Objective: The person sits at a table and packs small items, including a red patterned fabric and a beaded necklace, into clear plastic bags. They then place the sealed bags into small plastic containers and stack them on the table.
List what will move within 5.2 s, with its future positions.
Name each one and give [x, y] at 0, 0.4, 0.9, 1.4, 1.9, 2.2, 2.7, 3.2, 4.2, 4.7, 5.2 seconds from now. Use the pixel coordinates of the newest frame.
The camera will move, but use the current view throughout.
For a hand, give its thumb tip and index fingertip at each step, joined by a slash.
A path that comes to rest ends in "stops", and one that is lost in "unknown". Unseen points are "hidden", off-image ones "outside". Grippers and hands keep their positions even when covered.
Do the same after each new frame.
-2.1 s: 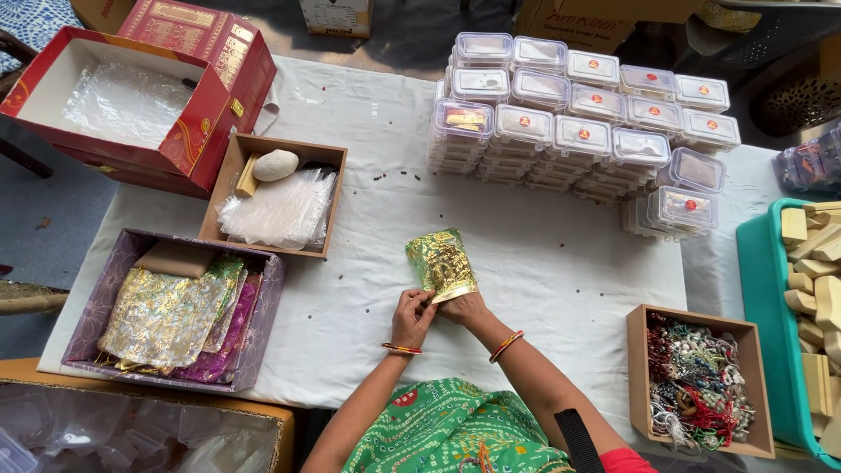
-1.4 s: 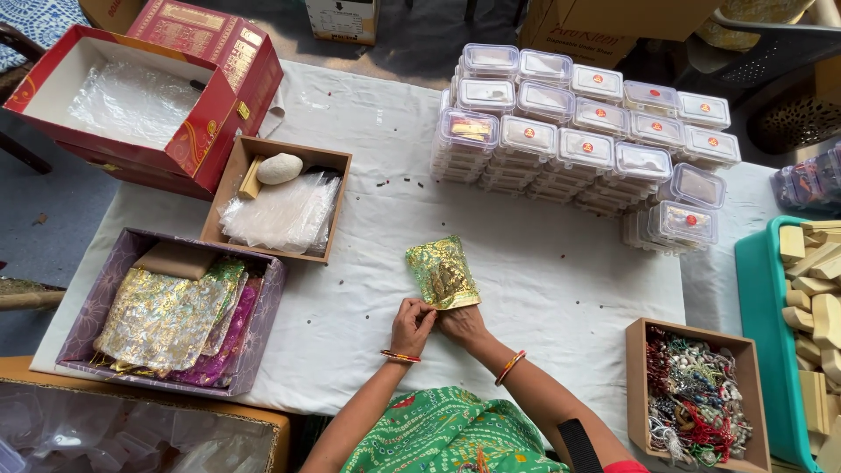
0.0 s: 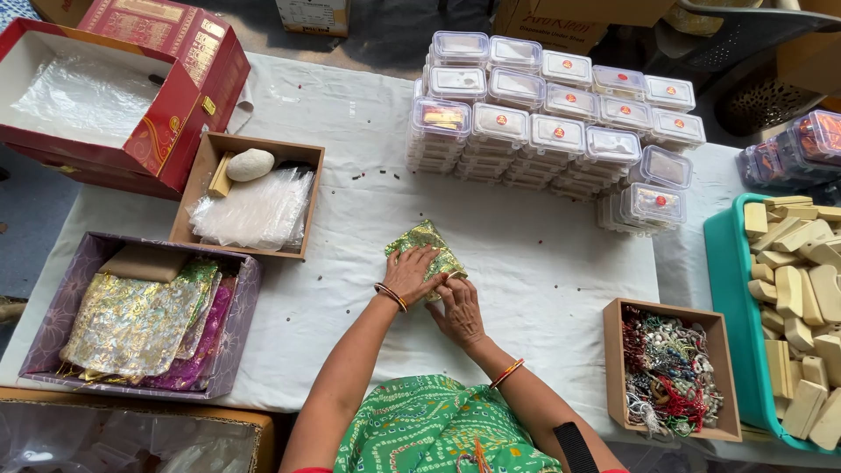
green and gold fabric pouch: [426, 252] [418, 251] [417, 270] [440, 297] [449, 297] [454, 312] [468, 312] [467, 296] [460, 306] [444, 291] [449, 298]
left hand: [446, 276]/[436, 248] [434, 291]/[427, 274] [428, 297]/[413, 271] [411, 304]/[414, 293] [418, 301]/[420, 288] [416, 301]/[419, 299] [430, 309]/[429, 312] [442, 313]/[445, 292] [464, 340]/[456, 313] [455, 315]/[453, 296] [457, 314]/[452, 293]
right hand: [426, 309]/[436, 282] [435, 274]/[432, 243] [437, 279]/[431, 275] [462, 286]/[458, 278] [483, 292]/[478, 286] [490, 292]/[487, 294] [464, 338]/[459, 287] [463, 318]/[457, 297] [458, 276]/[453, 268] [452, 305]/[450, 302] [456, 321]/[454, 314]

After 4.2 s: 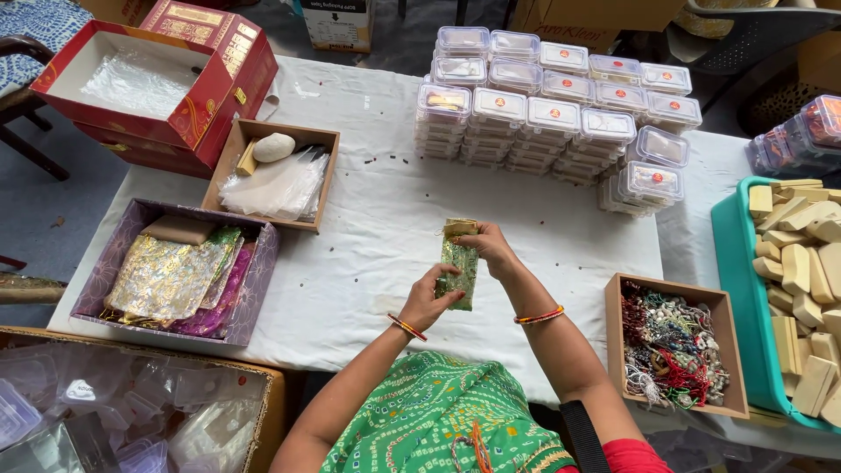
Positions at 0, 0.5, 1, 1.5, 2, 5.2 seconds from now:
green and gold fabric pouch: [457, 264] [441, 248] [444, 251] [441, 246] [466, 262] hidden
left hand: [460, 294]/[452, 269] [452, 273]/[451, 257] [453, 268]/[449, 251] [446, 256]/[444, 241] [463, 273]/[458, 251] unknown
right hand: [457, 238]/[452, 232] [448, 258]/[445, 253] [450, 270]/[447, 262] [454, 274]/[450, 267] [492, 250]/[488, 241] unknown

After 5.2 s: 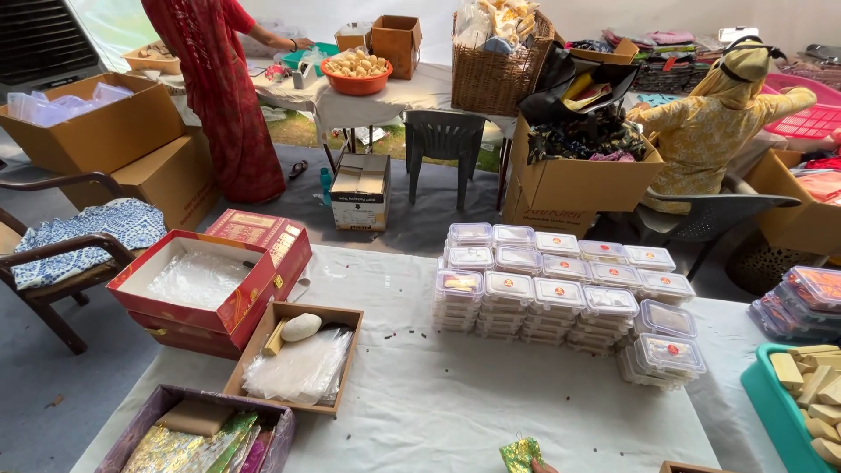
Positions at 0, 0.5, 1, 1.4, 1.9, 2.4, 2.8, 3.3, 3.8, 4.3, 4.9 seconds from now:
green and gold fabric pouch: hidden hidden [504, 466] [518, 437] [514, 440] [498, 440] [506, 407] [485, 462] [481, 466] stops
small clear plastic container with red sticker: hidden hidden outside [459, 450] [477, 466] [479, 459] [478, 467] [478, 464] [481, 460] [481, 461] [484, 466]

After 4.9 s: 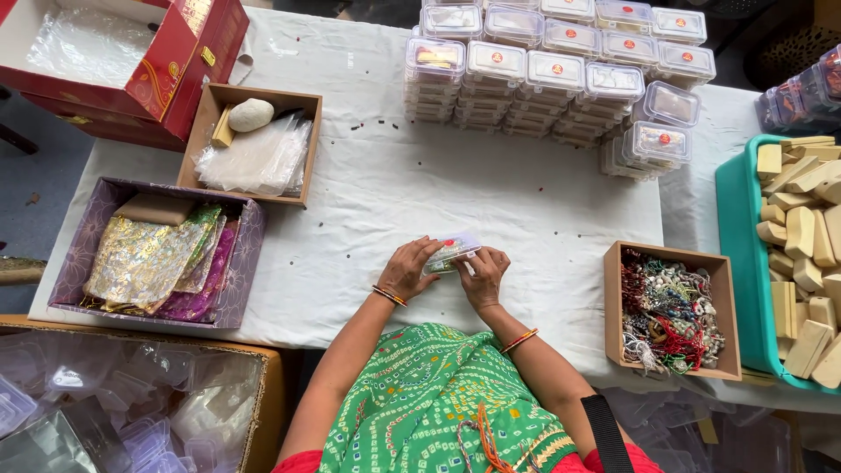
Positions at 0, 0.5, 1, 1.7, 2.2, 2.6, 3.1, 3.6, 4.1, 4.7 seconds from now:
green and gold fabric pouch: [447, 259] [446, 255] [444, 255] [444, 254] [450, 259] [444, 256] [449, 242] [545, 167] [572, 161] [574, 160]
small clear plastic container with red sticker: [448, 255] [446, 255] [444, 253] [444, 253] [450, 257] [446, 255] [449, 241] [545, 167] [572, 161] [574, 160]
left hand: [435, 277]/[440, 243] [429, 280]/[437, 259] [430, 264]/[432, 242] [426, 263]/[438, 240] [421, 261]/[446, 252] [422, 264]/[437, 245] [425, 246]/[439, 229] [436, 253]/[429, 214] stops
right hand: [453, 261]/[462, 256] [478, 276]/[472, 249] [461, 263]/[467, 242] [460, 261]/[459, 238] [463, 265]/[462, 245] [516, 200]/[539, 187] [446, 244]/[441, 220] [548, 179]/[554, 161] [549, 172]/[579, 160] [546, 198]/[569, 177]

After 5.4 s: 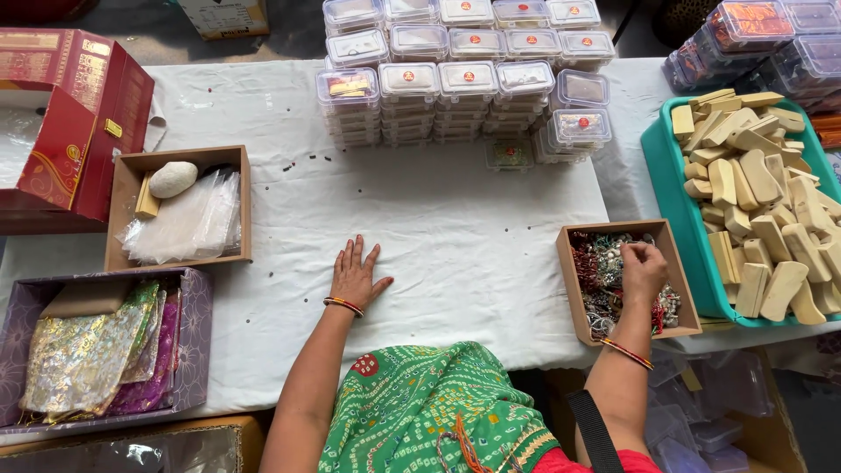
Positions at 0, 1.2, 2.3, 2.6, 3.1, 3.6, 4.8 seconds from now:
dark beaded necklace: hidden [440, 260] [427, 260] [425, 266] [413, 283] [418, 263] [399, 277]
left hand: [394, 278]/[377, 244] [371, 234]/[378, 250] [405, 259]/[400, 277] [389, 248]/[392, 257] [421, 270]/[418, 264] [405, 269]/[397, 270] [391, 251]/[396, 237]
right hand: [621, 246]/[626, 249] [473, 237]/[470, 235] [455, 235]/[455, 231] [459, 238]/[455, 234] [421, 279]/[421, 259] [440, 252]/[439, 247] [404, 270]/[395, 275]

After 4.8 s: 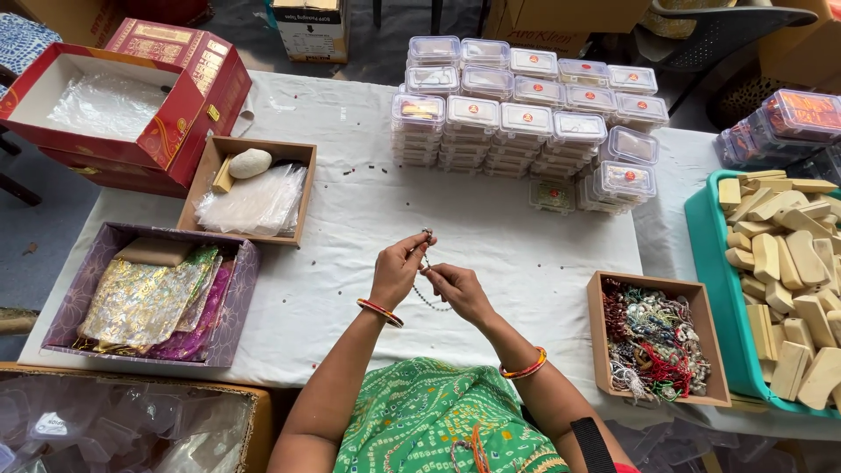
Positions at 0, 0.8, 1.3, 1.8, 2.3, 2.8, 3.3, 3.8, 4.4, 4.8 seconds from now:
dark beaded necklace: [430, 273] [435, 264] [451, 272] [445, 258] [435, 258] [444, 263] [450, 262] [435, 256] [440, 260] [438, 264]
left hand: [427, 246]/[434, 235] [427, 249]/[434, 236] [445, 270]/[448, 273] [438, 266]/[451, 244] [429, 269]/[433, 246] [438, 260]/[443, 258] [436, 261]/[439, 263] [433, 247]/[441, 247] [443, 270]/[442, 261] [441, 272]/[444, 266]
right hand: [435, 269]/[425, 273] [443, 267]/[436, 266] [462, 253]/[461, 253] [458, 255]/[456, 260] [443, 277]/[439, 264] [460, 258]/[461, 255] [465, 251]/[467, 248] [439, 270]/[446, 259] [450, 265]/[452, 255] [445, 274]/[437, 256]

